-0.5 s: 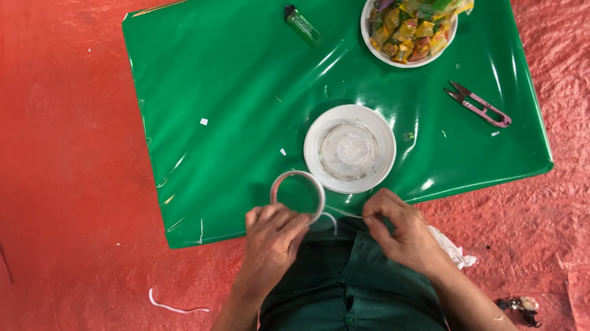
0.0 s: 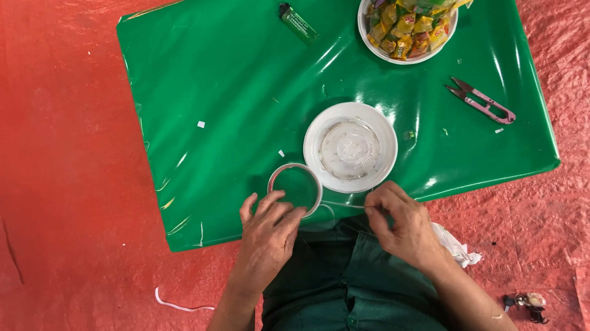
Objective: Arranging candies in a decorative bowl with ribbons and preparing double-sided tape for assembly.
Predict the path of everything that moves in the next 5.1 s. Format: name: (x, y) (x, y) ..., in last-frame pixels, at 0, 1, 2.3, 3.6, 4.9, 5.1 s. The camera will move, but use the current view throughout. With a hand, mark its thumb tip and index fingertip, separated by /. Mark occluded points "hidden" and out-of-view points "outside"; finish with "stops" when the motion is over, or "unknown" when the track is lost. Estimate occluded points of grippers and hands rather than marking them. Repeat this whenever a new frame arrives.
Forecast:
roll of white double-sided tape: (295, 190) (310, 168) (260, 248) (274, 233) (287, 230) (272, 222)
left hand: (298, 216)/(304, 213) (319, 188)/(323, 191) (281, 278)/(278, 275) (294, 264)/(285, 232) (292, 260)/(294, 258) (275, 254)/(278, 245)
right hand: (373, 207)/(370, 211) (389, 167)/(389, 164) (298, 270)/(308, 253) (300, 256)/(301, 249) (308, 209)/(306, 208) (325, 210)/(331, 218)

